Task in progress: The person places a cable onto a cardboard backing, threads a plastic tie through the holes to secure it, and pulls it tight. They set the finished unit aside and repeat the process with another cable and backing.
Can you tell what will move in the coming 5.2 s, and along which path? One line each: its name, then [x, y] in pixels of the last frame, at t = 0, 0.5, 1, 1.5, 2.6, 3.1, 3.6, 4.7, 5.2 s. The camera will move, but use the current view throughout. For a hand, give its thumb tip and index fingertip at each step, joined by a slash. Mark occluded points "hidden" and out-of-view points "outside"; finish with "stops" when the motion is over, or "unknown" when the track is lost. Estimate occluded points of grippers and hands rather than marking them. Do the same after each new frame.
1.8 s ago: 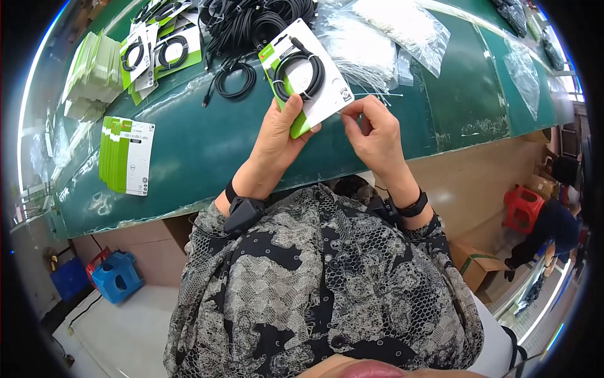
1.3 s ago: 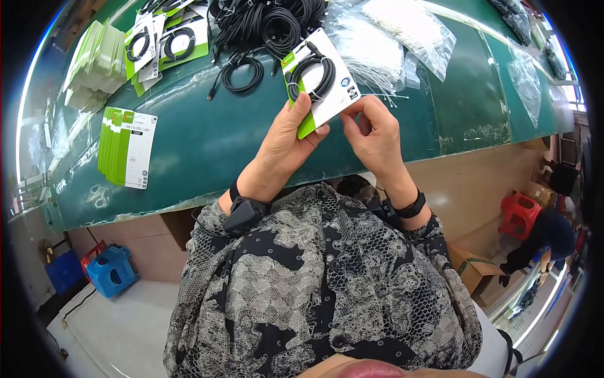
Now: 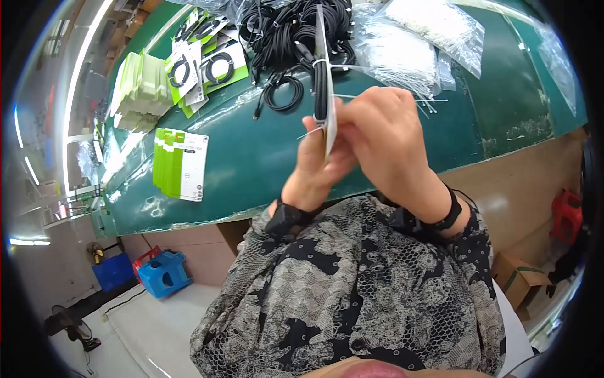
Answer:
green and white backing card with attached black cable: [324, 83] [342, 87] [330, 84] [398, 187] [399, 200] [397, 205] [399, 211] [313, 73] [310, 75]
white plastic zip tie: [314, 130] [362, 131] [363, 133] hidden hidden hidden hidden [360, 112] [349, 116]
left hand: [321, 118]/[339, 111] [346, 116]/[351, 101] [348, 121]/[344, 101] [358, 150]/[354, 131] [362, 164]/[366, 153] [366, 167]/[364, 155] [365, 164]/[362, 153] [341, 117]/[335, 101] [339, 117]/[329, 96]
right hand: [352, 129]/[347, 119] [380, 114]/[375, 95] [377, 132]/[370, 133] [387, 124]/[367, 115] [381, 124]/[354, 120] [382, 123]/[350, 119] [383, 124]/[358, 116] [364, 123]/[364, 112] [356, 122]/[356, 110]

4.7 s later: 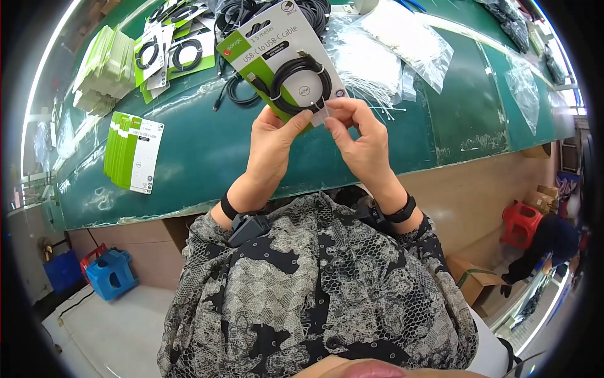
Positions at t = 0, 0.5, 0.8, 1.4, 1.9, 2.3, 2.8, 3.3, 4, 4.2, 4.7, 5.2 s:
green and white backing card with attached black cable: [286, 68] [283, 69] [286, 70] [283, 74] [344, 197] [349, 197] [317, 93] [289, 72] [306, 69] [313, 73] stops
white plastic zip tie: [327, 110] [314, 113] [314, 110] [313, 127] hidden hidden hidden [316, 118] [310, 119] [309, 118] [306, 115] [305, 112]
left hand: [307, 113]/[302, 97] [304, 113]/[296, 92] [302, 115]/[293, 92] [299, 121]/[292, 99] [326, 168]/[329, 155] [323, 169]/[332, 161] [312, 134]/[308, 114] [301, 112]/[297, 97] [301, 113]/[295, 96] [302, 114]/[292, 93] [303, 115]/[293, 94] [304, 117]/[297, 96]
right hand: [329, 121]/[330, 111] [320, 119]/[321, 108] [329, 115]/[328, 107] [326, 133]/[323, 119] [325, 161]/[314, 136] [349, 162]/[324, 134] [331, 147]/[332, 124] [331, 119]/[327, 111] [323, 116]/[318, 110] [323, 116]/[318, 110] [318, 118]/[315, 113] [315, 114]/[316, 110]

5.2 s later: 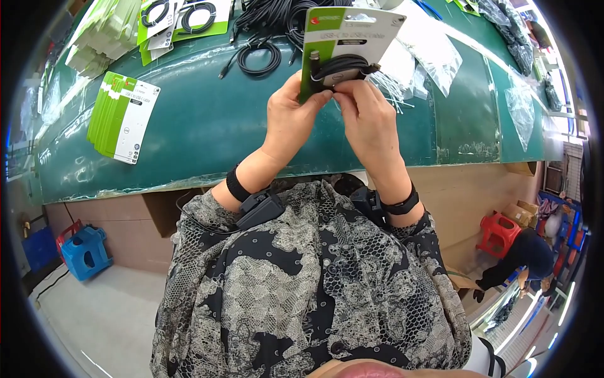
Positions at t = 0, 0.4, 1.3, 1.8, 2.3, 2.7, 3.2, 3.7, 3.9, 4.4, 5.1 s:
green and white backing card with attached black cable: [344, 53] [315, 51] [320, 60] [323, 58] [339, 71] [336, 65] [325, 66] [306, 77] [297, 89] [143, 3] [152, 11]
coiled black USB cable: [258, 58] [258, 58] [258, 58] [258, 58] [258, 58] [258, 58] [258, 58] [258, 58] [258, 58] [258, 58] [258, 76]
white plastic zip tie: [333, 89] [329, 97] [332, 104] [337, 108] [339, 119] [338, 111] [334, 108] [313, 116] [299, 132] hidden hidden
left hand: [326, 94]/[322, 72] [318, 90]/[317, 75] [321, 97]/[322, 84] [325, 99]/[325, 85] [331, 108]/[336, 97] [329, 107]/[333, 94] [323, 107]/[326, 92] [301, 112]/[303, 94] [285, 126]/[292, 103] [144, 16]/[137, 18] [238, 69]/[245, 70]
right hand: [342, 92]/[344, 89] [375, 86]/[375, 83] [360, 102]/[377, 78] [355, 98]/[370, 74] [345, 113]/[349, 86] [340, 106]/[347, 82] [334, 102]/[336, 84] [314, 110]/[310, 96] [320, 98]/[316, 91] [321, 90]/[321, 87] [321, 86]/[320, 83]

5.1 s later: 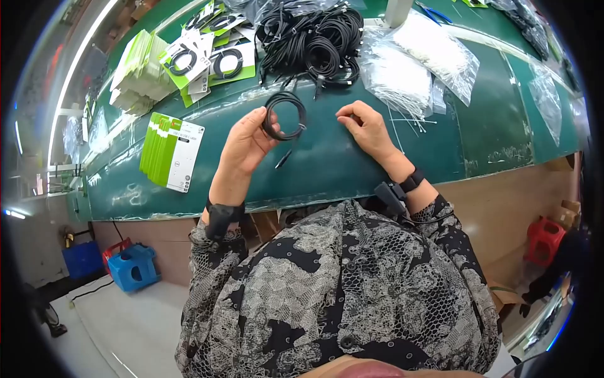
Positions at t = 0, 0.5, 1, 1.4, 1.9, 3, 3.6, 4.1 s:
coiled black USB cable: [285, 116] [312, 137] [320, 117] [320, 124] [322, 127] [326, 140] [331, 141] [323, 131]
left hand: [265, 113]/[272, 113] [287, 123]/[296, 127] [294, 133]/[303, 130] [281, 137]/[289, 138] [289, 126]/[297, 128] [301, 125]/[316, 124] [308, 127]/[319, 132] [299, 124]/[311, 126]
right hand: [341, 118]/[341, 115] [329, 110]/[316, 110] [345, 106]/[326, 101] [349, 111]/[329, 101] [349, 117]/[331, 111] [350, 129]/[334, 137] [351, 128]/[336, 134] [361, 124]/[351, 132]

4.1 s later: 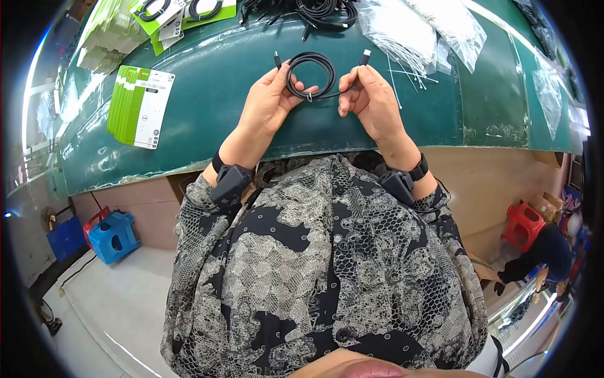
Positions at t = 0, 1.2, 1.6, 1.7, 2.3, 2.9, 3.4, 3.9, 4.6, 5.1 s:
coiled black USB cable: [311, 76] [321, 91] [320, 95] [319, 95] [301, 99] [298, 98] [293, 88] [266, 108] [263, 100] [263, 108]
left hand: [284, 64]/[299, 67] [310, 87]/[310, 80] [307, 89]/[304, 96] [306, 87]/[303, 95] [297, 80]/[291, 87] [289, 78]/[287, 89] [277, 71]/[279, 80] [251, 101]/[237, 100] [258, 100]/[251, 97] [253, 97]/[251, 92]
right hand: [360, 68]/[346, 76] [340, 81]/[342, 68] [331, 86]/[324, 77] [331, 84]/[322, 77] [318, 92]/[307, 87] [323, 98]/[321, 77] [342, 100]/[341, 81] [358, 125]/[361, 126] [257, 89]/[266, 102] [268, 86]/[265, 105]

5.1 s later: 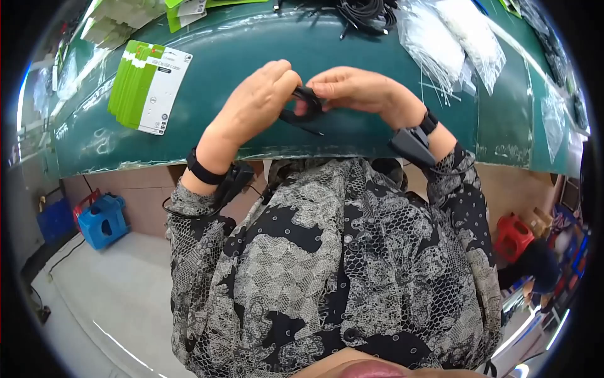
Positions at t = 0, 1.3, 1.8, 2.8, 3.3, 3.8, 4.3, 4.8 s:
coiled black USB cable: [302, 105] [324, 77] [291, 82] [338, 70] [339, 70] [333, 75] [328, 70] [343, 48]
green and white backing card: [160, 90] [147, 72] [279, 91] [314, 64] [323, 74] [326, 84] [328, 80] [357, 59]
left hand: [290, 92]/[290, 86] [128, 75]/[123, 76] [274, 58]/[281, 61] [308, 75]/[324, 65] [330, 96]/[331, 74] [330, 97]/[333, 90] [325, 82]/[324, 78] [335, 60]/[340, 61]
right hand: [313, 83]/[302, 101] [357, 69]/[341, 77] [322, 104]/[307, 95] [346, 98]/[341, 79] [354, 95]/[347, 87] [353, 103]/[348, 97] [419, 85]/[427, 86] [421, 105]/[425, 101]

